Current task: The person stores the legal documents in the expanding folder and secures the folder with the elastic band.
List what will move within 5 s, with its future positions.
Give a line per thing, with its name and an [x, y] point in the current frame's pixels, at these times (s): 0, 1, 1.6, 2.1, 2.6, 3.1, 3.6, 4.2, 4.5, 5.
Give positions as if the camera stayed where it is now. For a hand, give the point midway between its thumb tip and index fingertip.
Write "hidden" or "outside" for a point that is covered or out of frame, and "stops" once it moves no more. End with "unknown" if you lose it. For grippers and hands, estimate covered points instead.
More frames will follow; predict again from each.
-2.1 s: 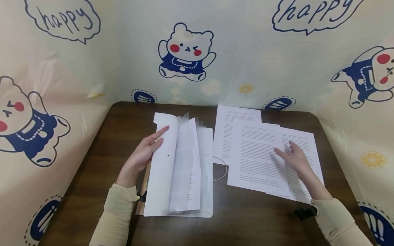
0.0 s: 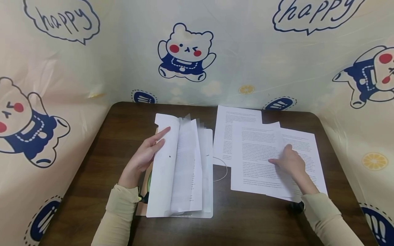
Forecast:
printed paper document: [259, 156] [260, 157] [260, 157] [259, 156] [260, 155] [261, 154] [261, 152] [249, 157] [241, 162] [239, 162]
right hand: [276, 155] [279, 156] [283, 157] [281, 156] [283, 154] [289, 153] [288, 152] [277, 154] [268, 156] [263, 156]

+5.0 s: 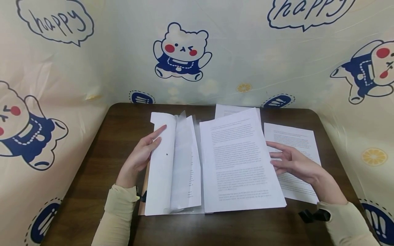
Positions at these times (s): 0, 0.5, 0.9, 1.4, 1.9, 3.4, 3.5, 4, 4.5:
printed paper document: [236, 161] [233, 159] [228, 162] [223, 159] [215, 159] [209, 163] stops
right hand: [261, 154] [258, 150] [251, 151] [245, 151] [236, 153] [217, 159] [215, 159] [209, 159] [208, 160]

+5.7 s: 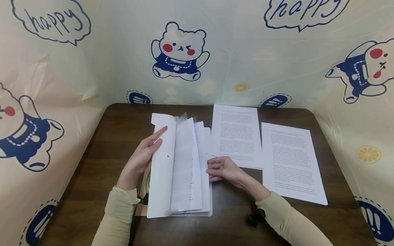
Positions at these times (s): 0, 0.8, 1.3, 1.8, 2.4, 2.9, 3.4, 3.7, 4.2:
right hand: [201, 168] [197, 173] [203, 171] [241, 152] [295, 141] [305, 149] [304, 159] stops

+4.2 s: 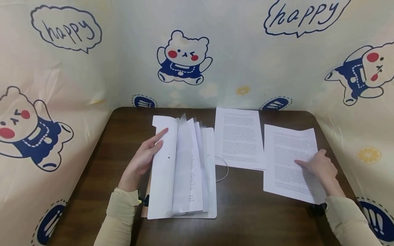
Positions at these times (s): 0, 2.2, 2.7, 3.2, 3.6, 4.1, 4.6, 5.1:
printed paper document: [292, 163] hidden hidden [261, 158] [245, 163] [237, 166] [234, 164] [227, 161]

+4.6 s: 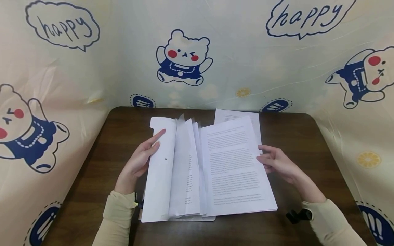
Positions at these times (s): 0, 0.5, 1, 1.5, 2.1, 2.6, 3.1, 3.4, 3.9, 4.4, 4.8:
printed paper document: [233, 166] [226, 163] [220, 165] [215, 166] [212, 167] [210, 167] [207, 167] stops
right hand: [250, 153] [243, 151] [240, 155] [226, 156] [216, 157] [209, 158] [203, 159] [201, 160] [201, 161] [204, 159] [223, 143]

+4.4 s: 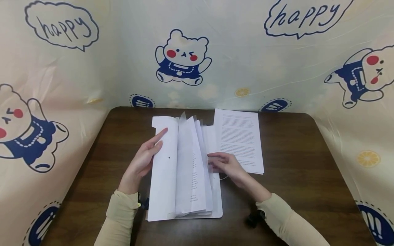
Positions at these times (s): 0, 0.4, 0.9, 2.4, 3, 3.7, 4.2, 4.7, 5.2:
printed paper document: [238, 139] [238, 139] [238, 139] [247, 140] [247, 139] [251, 146] [262, 149] [262, 152] [262, 156]
right hand: [204, 159] [222, 143] [249, 125] [260, 128] [259, 132] [271, 142] [283, 147] unknown

